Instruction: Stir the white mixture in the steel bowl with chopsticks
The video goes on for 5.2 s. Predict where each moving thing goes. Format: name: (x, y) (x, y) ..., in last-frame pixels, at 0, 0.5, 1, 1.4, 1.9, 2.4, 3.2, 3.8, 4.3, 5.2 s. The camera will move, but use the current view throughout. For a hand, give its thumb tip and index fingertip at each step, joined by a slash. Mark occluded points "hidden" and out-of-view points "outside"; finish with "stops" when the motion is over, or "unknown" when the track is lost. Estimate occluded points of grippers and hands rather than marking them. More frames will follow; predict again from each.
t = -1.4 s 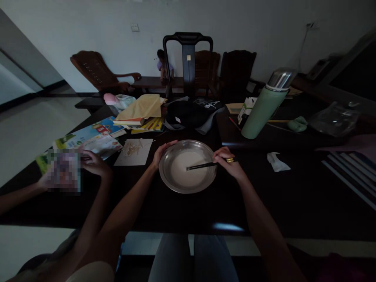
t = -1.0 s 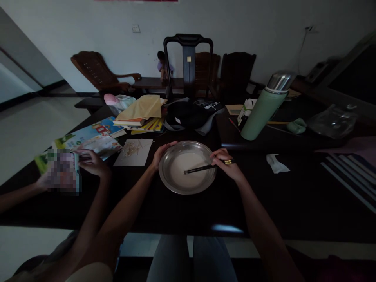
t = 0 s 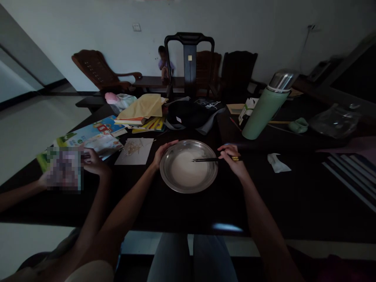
pair of black chopsticks with gold bands: (215, 160) (216, 163) (210, 165) (210, 166) (209, 161) (215, 160) (214, 160) (210, 163) (210, 161) (217, 159)
right hand: (220, 152)/(218, 160) (224, 151)/(220, 162) (216, 157)/(215, 164) (216, 157)/(214, 164) (214, 157)/(213, 162) (220, 152)/(218, 161) (218, 153)/(217, 161) (216, 155)/(214, 163) (214, 157)/(215, 161) (222, 152)/(220, 160)

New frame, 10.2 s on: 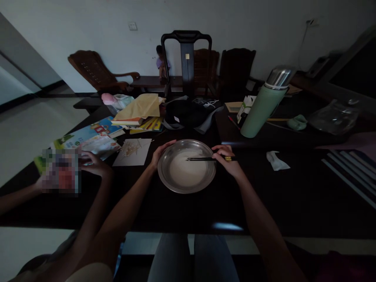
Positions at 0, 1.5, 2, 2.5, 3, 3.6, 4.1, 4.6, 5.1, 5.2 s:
right hand: (215, 154)/(214, 160) (213, 155)/(213, 160) (220, 150)/(217, 159) (219, 151)/(216, 160) (212, 155)/(212, 161) (219, 150)/(217, 160) (216, 153)/(214, 162) (213, 154)/(213, 161) (220, 150)/(218, 159) (221, 150)/(219, 161)

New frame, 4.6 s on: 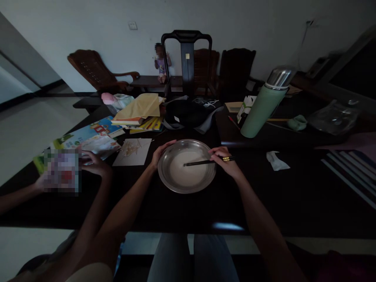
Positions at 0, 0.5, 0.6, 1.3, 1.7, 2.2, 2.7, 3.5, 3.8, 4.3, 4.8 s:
pair of black chopsticks with gold bands: (207, 162) (215, 158) (215, 164) (215, 159) (215, 160) (210, 164) (207, 161) (211, 159) (206, 162) (214, 161) (211, 164)
right hand: (214, 154)/(213, 161) (221, 150)/(218, 159) (222, 150)/(219, 161) (220, 150)/(218, 159) (220, 150)/(218, 159) (217, 153)/(215, 162) (212, 155)/(213, 160) (217, 153)/(215, 159) (213, 156)/(213, 162) (219, 151)/(217, 160) (217, 154)/(215, 162)

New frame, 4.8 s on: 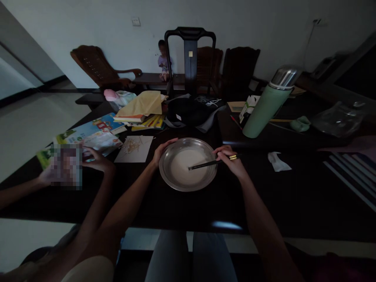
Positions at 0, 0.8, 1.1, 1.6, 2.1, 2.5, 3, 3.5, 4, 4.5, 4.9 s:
left hand: (169, 142)/(178, 140) (169, 142)/(178, 140) (169, 142)/(177, 140) (145, 148)/(146, 143) (131, 149)/(134, 144) (131, 150)/(128, 146) (130, 150)/(130, 146) (159, 143)/(165, 141) (169, 142)/(177, 140) stops

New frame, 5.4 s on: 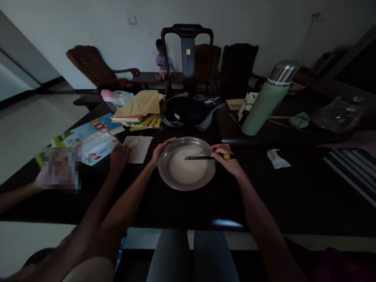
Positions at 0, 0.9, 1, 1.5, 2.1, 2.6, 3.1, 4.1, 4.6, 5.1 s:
left hand: (166, 140)/(174, 140) (166, 141)/(174, 139) (166, 141)/(174, 139) (145, 145)/(149, 140) (139, 146)/(139, 143) (140, 153)/(148, 153) (138, 152)/(147, 149) (138, 151)/(149, 147) stops
right hand: (213, 153)/(214, 158) (221, 147)/(219, 158) (216, 152)/(215, 161) (211, 155)/(212, 160) (222, 147)/(220, 157) (215, 152)/(214, 160) (212, 153)/(213, 158) (218, 150)/(217, 159) (212, 154)/(212, 159) (217, 150)/(216, 157)

